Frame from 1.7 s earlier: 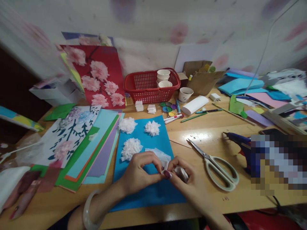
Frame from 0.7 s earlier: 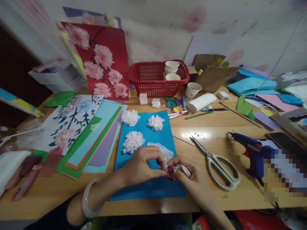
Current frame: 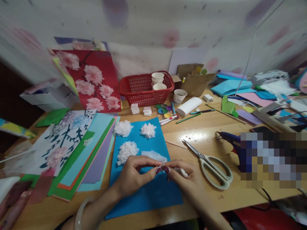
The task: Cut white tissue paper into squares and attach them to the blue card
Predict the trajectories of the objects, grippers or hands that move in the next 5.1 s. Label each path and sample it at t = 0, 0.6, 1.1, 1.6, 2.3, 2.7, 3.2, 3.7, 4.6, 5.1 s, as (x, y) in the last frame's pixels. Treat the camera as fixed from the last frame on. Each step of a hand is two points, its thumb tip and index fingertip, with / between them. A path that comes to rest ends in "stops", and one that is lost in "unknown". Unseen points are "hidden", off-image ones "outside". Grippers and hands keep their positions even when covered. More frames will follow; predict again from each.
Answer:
stack of white tissue squares: (173, 170) (176, 171) (175, 171) (175, 173) (177, 170) (179, 168) (176, 168) (176, 169) (179, 166) (175, 168)
white tissue square: hidden hidden hidden hidden (159, 160) (152, 154) hidden hidden hidden hidden
left hand: (159, 169)/(164, 167) (158, 168)/(156, 170) (160, 170)/(158, 174) (161, 171)/(158, 176) (152, 157)/(153, 155) (148, 152)/(148, 149) (159, 166)/(165, 160) (159, 169)/(165, 161) (148, 154)/(151, 148) (161, 170)/(167, 163)
right hand: (164, 167)/(161, 172) (164, 166)/(162, 171) (163, 166)/(164, 173) (163, 168)/(167, 175) (164, 166)/(167, 171) (169, 164)/(172, 169) (166, 164)/(169, 169) (164, 165)/(164, 170) (170, 164)/(172, 168) (166, 164)/(167, 168)

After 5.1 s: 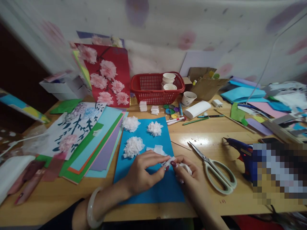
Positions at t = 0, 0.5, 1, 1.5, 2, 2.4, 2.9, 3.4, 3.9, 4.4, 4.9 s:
stack of white tissue squares: (181, 166) (182, 166) (182, 167) (180, 169) (181, 168) (181, 167) (177, 168) (178, 168) (178, 170) (171, 173) (164, 177)
white tissue square: hidden hidden hidden hidden (161, 156) (154, 147) hidden hidden hidden hidden hidden
left hand: (167, 166)/(173, 160) (165, 164)/(172, 164) (165, 165)/(171, 164) (162, 161)/(166, 164) (153, 146)/(154, 147) (150, 143)/(151, 143) (180, 175)/(179, 166) (168, 161)/(170, 164) (169, 161)/(164, 155) (169, 169)/(168, 158) (162, 181)/(155, 159)
right hand: (172, 162)/(172, 166) (173, 160)/(173, 166) (172, 160)/(175, 167) (168, 165)/(169, 170) (169, 164)/(170, 168) (168, 160)/(169, 161) (184, 149)/(171, 152) (181, 153)/(169, 153) (176, 159)/(170, 157) (168, 160)/(166, 159) (162, 166)/(160, 162)

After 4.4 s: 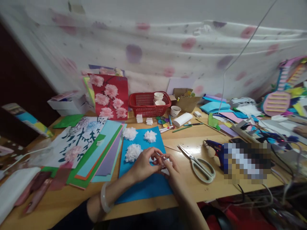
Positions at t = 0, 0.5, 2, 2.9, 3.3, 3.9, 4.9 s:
stack of white tissue squares: (165, 168) (160, 171) (154, 171) (159, 170) (159, 170) (163, 177) (163, 177)
left hand: (163, 166)/(162, 157) (158, 172)/(152, 158) (156, 173)/(154, 163) (156, 172)/(159, 168) (155, 172)/(154, 174) (155, 173)/(149, 172) (156, 167)/(154, 165)
right hand: (162, 157)/(161, 159) (158, 162)/(156, 161) (155, 175)/(152, 184) (162, 170)/(153, 177) (161, 172)/(154, 182) (160, 174)/(156, 175) (164, 171)/(157, 175)

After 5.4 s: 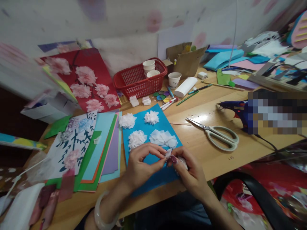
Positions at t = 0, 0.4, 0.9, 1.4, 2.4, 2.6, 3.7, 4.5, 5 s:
stack of white tissue squares: (177, 160) (179, 162) (179, 164) (182, 162) (189, 155) (188, 155) (184, 158) (184, 157) (185, 155)
left hand: (166, 157)/(164, 161) (166, 160)/(160, 158) (170, 164)/(161, 160) (171, 161)/(167, 151) (153, 137)/(153, 137) (152, 137)/(149, 130) (165, 154)/(171, 152) (157, 145)/(155, 142) (149, 136)/(148, 135)
right hand: (172, 158)/(170, 162) (171, 159)/(169, 162) (170, 160)/(169, 164) (172, 157)/(170, 163) (180, 149)/(178, 156) (178, 148)/(177, 155) (172, 152)/(170, 156) (172, 152)/(172, 155) (175, 151)/(174, 154)

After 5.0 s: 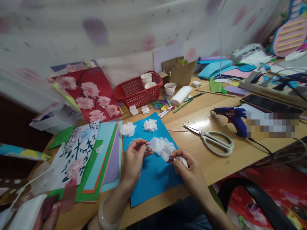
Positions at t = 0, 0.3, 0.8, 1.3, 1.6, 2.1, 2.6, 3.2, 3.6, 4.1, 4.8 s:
stack of white tissue squares: (182, 161) (182, 160) (180, 164) (178, 166) (179, 166) (180, 166) (181, 165) (180, 165) (178, 157) (178, 159) (165, 163)
white tissue square: hidden hidden hidden hidden hidden hidden hidden (158, 153) (153, 144) hidden hidden
left hand: (148, 143)/(146, 142) (150, 146)/(149, 136) (163, 157)/(164, 157) (167, 163)/(162, 169) (168, 164)/(162, 169) (166, 165)/(159, 149) (160, 155)/(152, 146) (151, 145)/(146, 144) (147, 141)/(144, 140) (164, 157)/(163, 155) (157, 152)/(156, 159)
right hand: (172, 157)/(172, 160) (172, 155)/(172, 158) (172, 158)/(169, 162) (169, 162)/(168, 166) (171, 160)/(168, 165) (168, 162)/(168, 165) (167, 160)/(167, 163) (166, 160)/(167, 165) (165, 151)/(166, 155) (182, 139)/(167, 142) (165, 156)/(159, 151)

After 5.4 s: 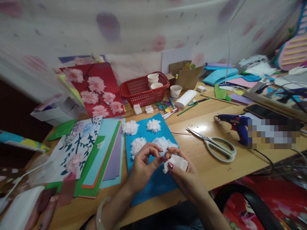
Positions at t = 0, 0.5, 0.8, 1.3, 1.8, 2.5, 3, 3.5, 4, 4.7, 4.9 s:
stack of white tissue squares: (177, 164) (179, 162) (181, 162) (179, 165) (180, 166) (187, 167) (177, 172) (178, 169) (181, 164) (181, 167) (182, 167)
left hand: (164, 155)/(157, 162) (163, 153)/(158, 157) (163, 154)/(158, 159) (154, 144)/(150, 149) (164, 153)/(154, 156) (171, 164)/(160, 165) (173, 175)/(163, 175) (163, 152)/(156, 159) (158, 143)/(156, 141) (160, 153)/(162, 156) (157, 147)/(156, 149)
right hand: (170, 162)/(170, 151) (169, 161)/(172, 150) (170, 161)/(173, 151) (178, 152)/(173, 152) (168, 159)/(168, 163) (174, 160)/(178, 162) (167, 168)/(172, 177) (173, 161)/(171, 169) (175, 157)/(173, 161) (170, 160)/(169, 165) (171, 160)/(170, 164)

